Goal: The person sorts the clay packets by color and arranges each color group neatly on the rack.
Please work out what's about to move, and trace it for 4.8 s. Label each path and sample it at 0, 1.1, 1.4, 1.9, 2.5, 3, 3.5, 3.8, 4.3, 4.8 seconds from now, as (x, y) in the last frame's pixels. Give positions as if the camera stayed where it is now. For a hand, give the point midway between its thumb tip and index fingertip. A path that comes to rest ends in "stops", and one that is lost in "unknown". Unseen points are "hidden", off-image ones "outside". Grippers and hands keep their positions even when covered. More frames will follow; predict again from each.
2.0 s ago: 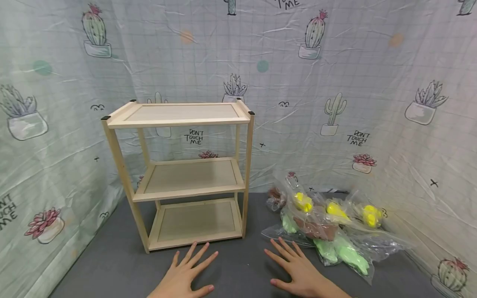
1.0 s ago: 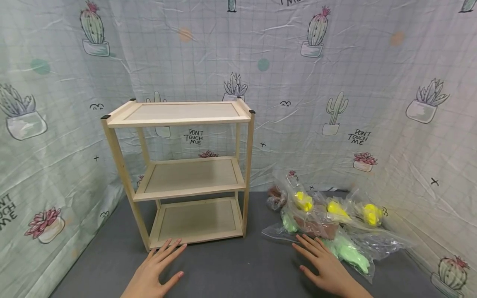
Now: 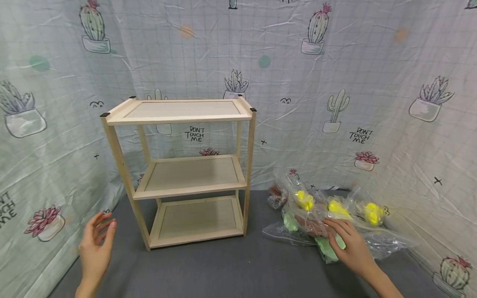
yellow clay in clear bag: (303, 199) (303, 199) (303, 199) (300, 199) (297, 199) (298, 199) (299, 195) (301, 192) (300, 176) (308, 141)
left hand: (107, 218) (132, 209) (137, 210) (140, 211) (134, 212) (134, 211) (135, 210) (137, 209) stops
right hand: (323, 227) (307, 199) (302, 198) (297, 200) (295, 208) (300, 208) (299, 206) (301, 204) (301, 188) (311, 153)

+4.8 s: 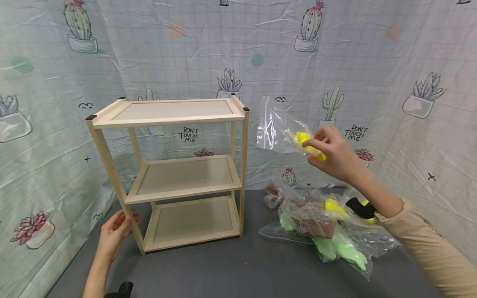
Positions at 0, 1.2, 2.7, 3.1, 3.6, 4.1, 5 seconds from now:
yellow clay in clear bag: (302, 140) (233, 92) (212, 106) (210, 106) (199, 105) (174, 104) (131, 104)
right hand: (305, 152) (238, 99) (226, 112) (220, 115) (206, 125) (180, 125) (140, 126)

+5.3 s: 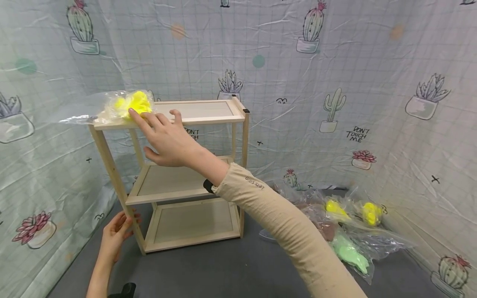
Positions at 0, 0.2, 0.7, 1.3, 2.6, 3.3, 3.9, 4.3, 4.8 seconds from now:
right hand: (136, 129) (139, 130) (173, 142) (220, 165) (314, 195) (355, 204) (364, 216) (360, 218) (363, 220)

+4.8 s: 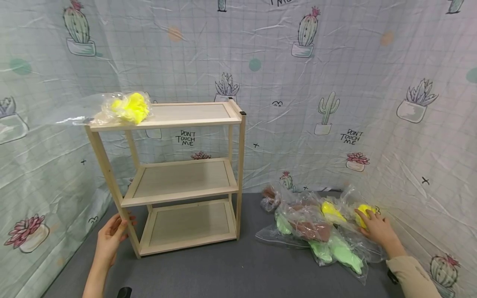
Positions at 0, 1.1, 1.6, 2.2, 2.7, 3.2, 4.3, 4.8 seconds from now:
yellow clay in clear bag: (364, 214) (362, 213) (348, 203) (324, 183) (310, 154) (290, 122) (240, 88) (206, 90)
right hand: (357, 221) (361, 221) (348, 214) (326, 197) (313, 169) (294, 137) (241, 103) (210, 101)

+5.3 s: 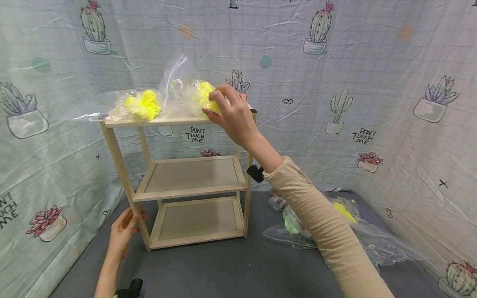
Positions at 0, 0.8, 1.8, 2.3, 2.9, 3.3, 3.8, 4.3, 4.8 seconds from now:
yellow clay in clear bag: (203, 94) (208, 99) (183, 102) stops
right hand: (205, 104) (214, 110) (191, 114) (221, 138) (277, 168) (304, 179) (329, 190) (336, 204) (332, 213)

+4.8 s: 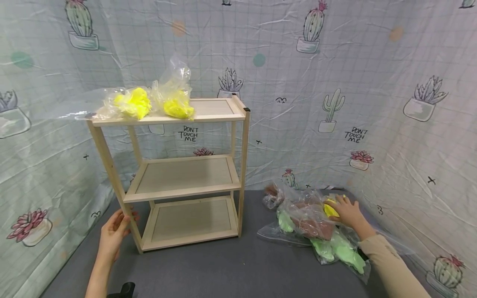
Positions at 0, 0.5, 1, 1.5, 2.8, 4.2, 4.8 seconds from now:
yellow clay in clear bag: (332, 209) (332, 210) (332, 212) (333, 206) (319, 171) (254, 90) (221, 95)
right hand: (326, 211) (326, 218) (325, 220) (325, 216) (317, 180) (256, 96) (217, 96)

